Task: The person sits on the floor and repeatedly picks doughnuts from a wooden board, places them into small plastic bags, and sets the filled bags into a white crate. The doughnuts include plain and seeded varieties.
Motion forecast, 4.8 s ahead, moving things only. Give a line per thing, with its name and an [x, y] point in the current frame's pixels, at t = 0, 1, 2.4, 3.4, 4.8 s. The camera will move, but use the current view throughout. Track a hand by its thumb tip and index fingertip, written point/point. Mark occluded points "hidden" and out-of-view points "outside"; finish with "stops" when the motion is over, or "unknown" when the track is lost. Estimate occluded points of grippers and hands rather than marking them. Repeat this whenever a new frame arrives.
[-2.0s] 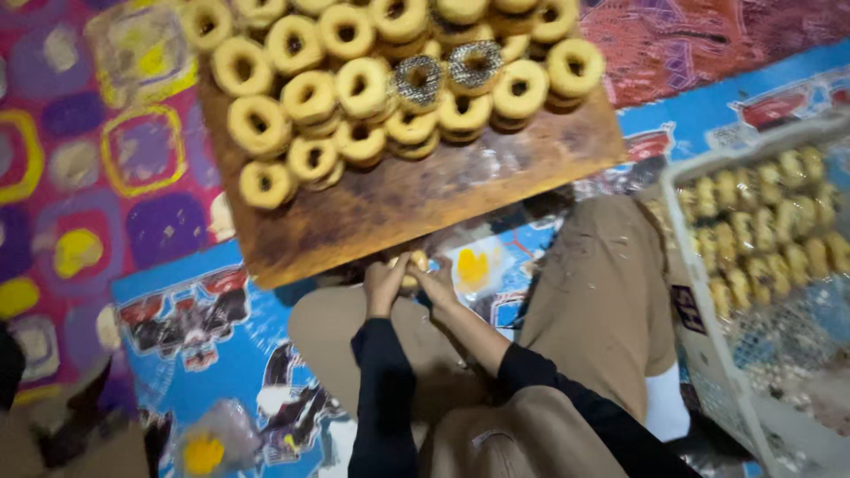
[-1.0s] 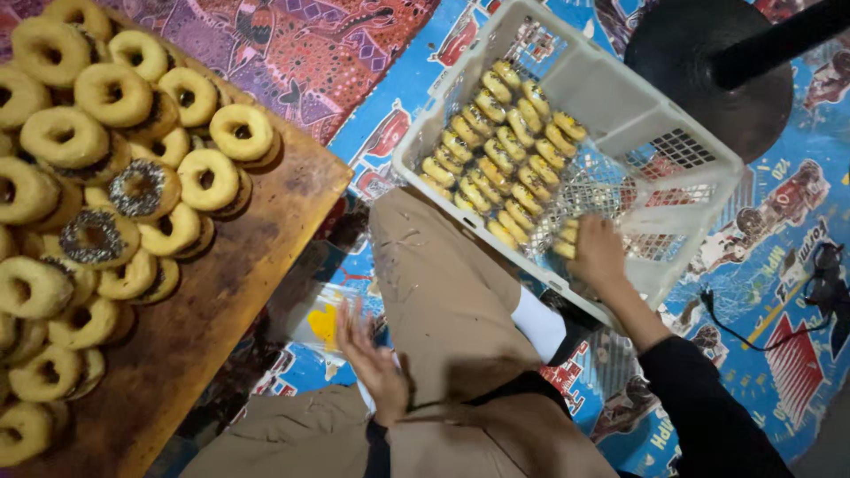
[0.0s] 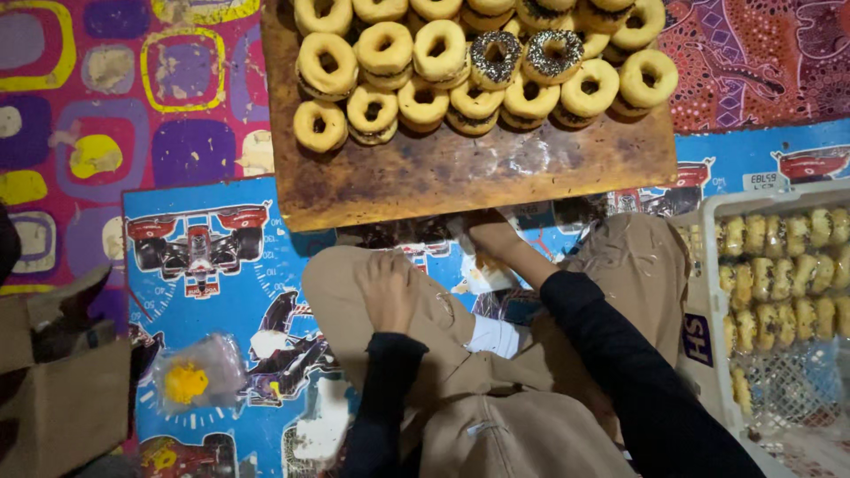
sprinkled doughnut: [552, 54] [552, 54] [417, 239] [502, 310] [442, 338]
clear bag with yellow logo: [481, 262] [517, 252] [395, 252] [514, 352] [438, 354]
left hand: [416, 270]/[403, 259] [485, 297]/[468, 233] [391, 239]/[388, 197] [496, 362]/[478, 375] [415, 306]/[416, 304]
right hand: [471, 228]/[463, 209] [486, 295]/[495, 246] [439, 263]/[450, 236] [517, 373]/[509, 362] [493, 291]/[488, 286]

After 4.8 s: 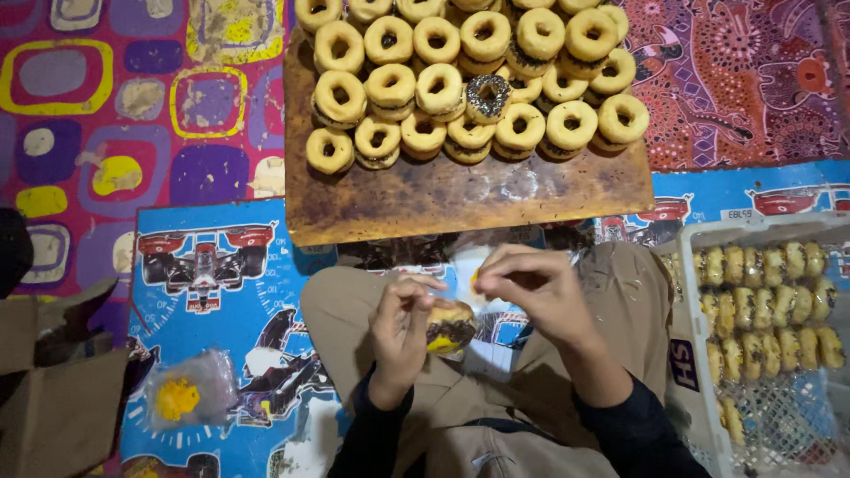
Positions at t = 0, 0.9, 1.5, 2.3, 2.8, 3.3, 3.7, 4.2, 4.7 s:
sprinkled doughnut: [448, 327] [402, 322] [407, 283] [418, 257] [418, 257] hidden hidden hidden hidden
sprinkled doughnut: [440, 88] [440, 88] [440, 88] [440, 88] [430, 90] [448, 181] [403, 250] [348, 277] [462, 330]
clear bag with yellow logo: [445, 332] [401, 325] [407, 286] [418, 259] [418, 259] hidden hidden hidden hidden
clear bag with yellow logo: hidden hidden [479, 269] [502, 288] [333, 240] [356, 223] [375, 236] [342, 276] [460, 329]
left hand: [424, 297]/[425, 297] [383, 274]/[384, 279] [388, 295]/[382, 302] [519, 319]/[522, 319] [306, 249]/[321, 232] [336, 227]/[357, 197] [349, 255]/[384, 206] [367, 281]/[374, 227] [406, 285]/[434, 269]
right hand: [494, 289]/[490, 286] [417, 285]/[419, 292] [463, 276]/[465, 265] [508, 321]/[499, 303] [413, 120]/[441, 81] [467, 192]/[478, 165] [425, 270]/[439, 244] [403, 299]/[406, 272] [452, 321]/[445, 302]

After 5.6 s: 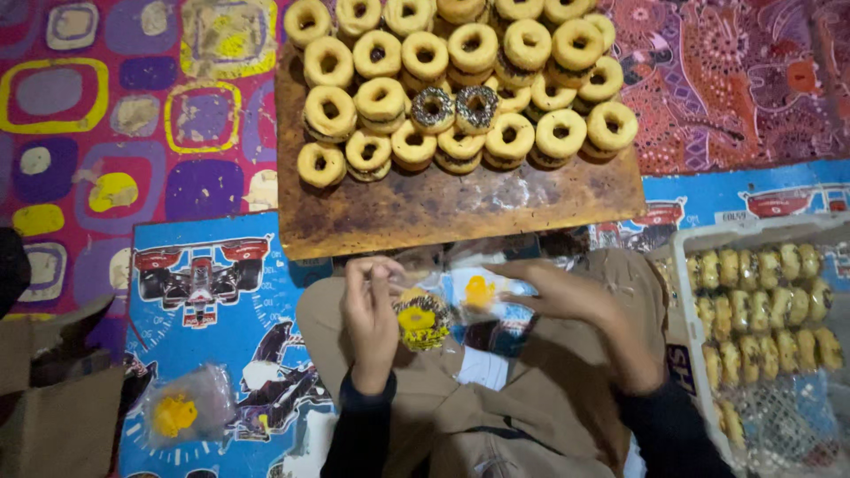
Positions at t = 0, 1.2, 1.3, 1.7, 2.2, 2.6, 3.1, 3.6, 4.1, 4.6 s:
sprinkled doughnut: [420, 320] [413, 258] stops
sprinkled doughnut: [475, 108] [475, 108] [475, 108] [475, 108] [444, 230] [371, 225] [473, 321] [459, 296] [394, 267] [407, 297]
clear bag with yellow logo: [418, 317] [413, 261] stops
clear bag with yellow logo: [479, 291] [476, 278] [491, 282] [408, 220] [380, 222] [353, 223] [477, 326] [460, 297] [396, 271] [408, 303]
left hand: [384, 262]/[390, 262] [473, 278]/[474, 270] [513, 303]/[519, 298] [365, 207]/[378, 202] [348, 213]/[367, 195] [365, 232]/[357, 181] [459, 290]/[442, 284] [453, 326]/[452, 310] [372, 259]/[364, 259] [393, 303]/[384, 312]
right hand: [513, 300]/[491, 265] [475, 303]/[468, 297] [498, 308]/[488, 290] [465, 185]/[465, 180] [464, 248]/[483, 214] [421, 253]/[412, 216] [483, 282]/[479, 263] [480, 322]/[474, 307] [418, 255]/[417, 252] [416, 310]/[428, 320]

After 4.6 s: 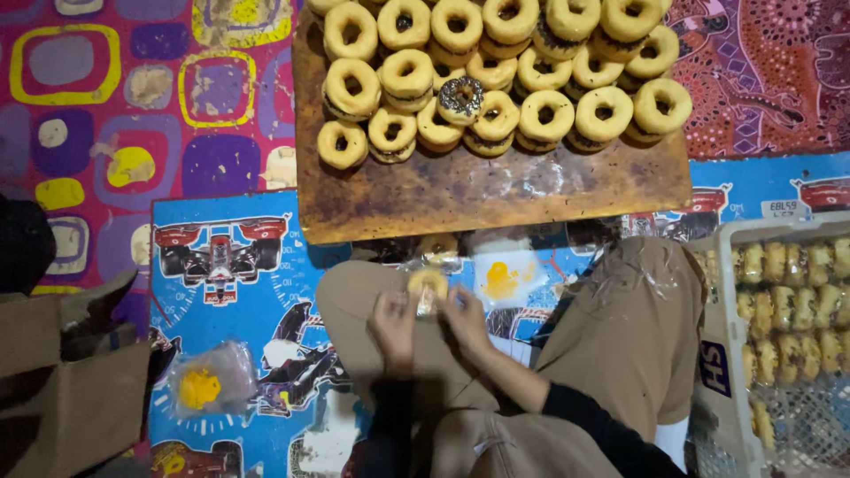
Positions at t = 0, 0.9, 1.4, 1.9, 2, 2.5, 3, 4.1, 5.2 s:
sprinkled doughnut: [438, 247] [735, 448] hidden hidden hidden hidden hidden hidden hidden
sprinkled doughnut: [428, 285] [717, 459] hidden hidden hidden hidden hidden hidden hidden
sprinkled doughnut: [460, 98] [460, 98] [460, 98] [460, 98] [460, 98] [460, 98] [460, 98] [434, 256] [502, 335]
clear bag with yellow logo: [438, 250] [733, 448] hidden hidden hidden hidden hidden hidden hidden
clear bag with yellow logo: [428, 291] [704, 456] hidden hidden hidden hidden hidden hidden hidden
clear bag with yellow logo: [502, 278] [502, 278] [502, 278] [502, 278] [501, 285] [487, 277] [468, 270] [424, 254] [499, 333]
left hand: [413, 292]/[404, 301] outside/[714, 386] [548, 305]/[550, 278] [403, 295]/[374, 267] [402, 295]/[375, 270] [449, 276]/[435, 255] [415, 283]/[428, 240] [410, 271]/[407, 226] [493, 369]/[505, 365]
right hand: [436, 298]/[448, 309] [681, 462]/[756, 431] [779, 409]/[846, 397] [657, 307]/[652, 298] [526, 280]/[527, 271] [491, 271]/[493, 270] [460, 350]/[455, 293] [461, 292]/[502, 222] [585, 280]/[591, 265]

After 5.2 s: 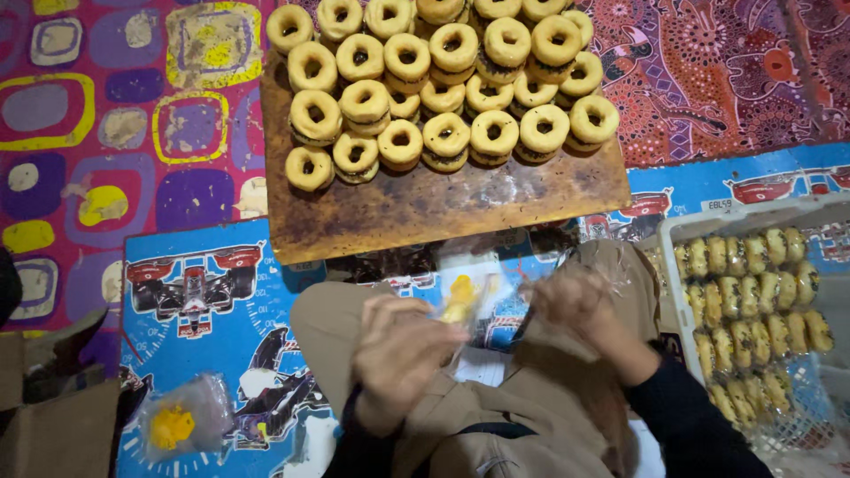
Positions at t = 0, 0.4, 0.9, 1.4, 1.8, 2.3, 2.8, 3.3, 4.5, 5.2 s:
sprinkled doughnut: [457, 309] [450, 299] [413, 335] [379, 315] [403, 272] [396, 276] stops
sprinkled doughnut: [364, 101] [364, 101] [364, 101] [364, 101] [364, 101] [364, 101] [364, 101] [364, 123] [461, 332] [390, 349]
clear bag with yellow logo: [457, 312] [451, 302] [414, 338] [379, 320] [403, 273] [396, 278] stops
clear bag with yellow logo: hidden hidden [462, 292] [462, 292] [458, 289] [460, 287] [356, 280] [289, 256] [459, 340] [387, 352]
left hand: [447, 334]/[454, 326] [451, 336]/[448, 331] [401, 333]/[400, 333] [365, 321]/[362, 323] [394, 267]/[379, 264] [457, 272]/[460, 270] [319, 283]/[329, 261] [266, 259]/[288, 244] [459, 345]/[458, 333] [369, 291]/[368, 292]
right hand: [532, 262]/[533, 246] [497, 336]/[472, 323] [575, 265]/[571, 248] [402, 316]/[405, 329] [457, 263]/[448, 239] [470, 294]/[460, 283] [401, 358]/[369, 306] [370, 154]/[373, 107] [482, 326]/[470, 307] [465, 326]/[451, 291]

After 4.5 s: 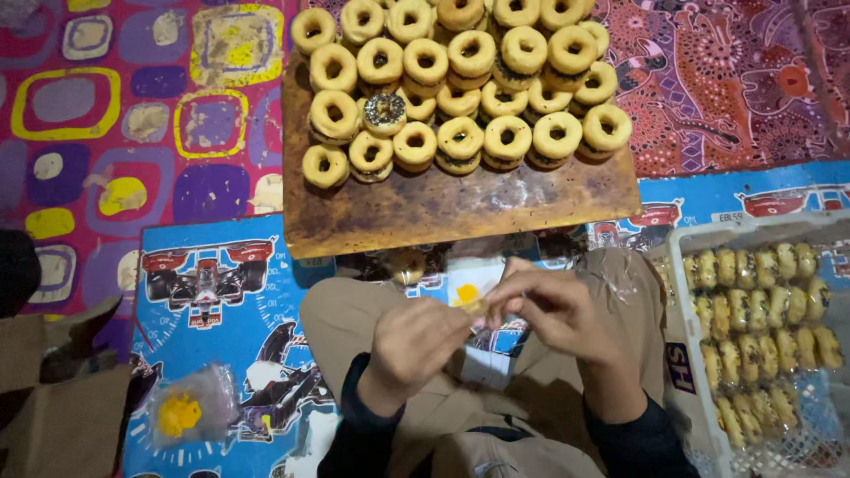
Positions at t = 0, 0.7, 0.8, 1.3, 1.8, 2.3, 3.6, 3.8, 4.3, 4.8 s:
sprinkled doughnut: [473, 312] [401, 329] [389, 311] [404, 271] [420, 266] stops
sprinkled doughnut: [384, 112] [384, 112] [384, 112] [384, 112] [384, 112] [384, 112] [459, 315] [466, 286] [461, 316] [428, 338]
clear bag with yellow logo: [473, 315] [399, 330] [388, 313] [401, 272] [420, 268] stops
clear bag with yellow logo: [469, 291] [469, 291] [469, 289] [468, 284] [463, 275] [333, 216] [464, 329] [472, 295] [467, 315] [426, 339]
left hand: [470, 327]/[469, 315] [382, 274]/[381, 275] [369, 266]/[365, 273] [383, 279]/[378, 280] [455, 280]/[453, 271] [316, 227]/[345, 225] [445, 285]/[440, 288] [465, 323]/[456, 317] [470, 341]/[464, 340] [412, 311]/[408, 311]
right hand: [493, 309]/[482, 290] [473, 315]/[460, 280] [413, 286]/[408, 273] [463, 282]/[467, 267] [486, 302]/[479, 297] [396, 255]/[379, 233] [465, 290]/[462, 278] [493, 326]/[485, 308] [493, 346]/[486, 338] [557, 265]/[558, 244]

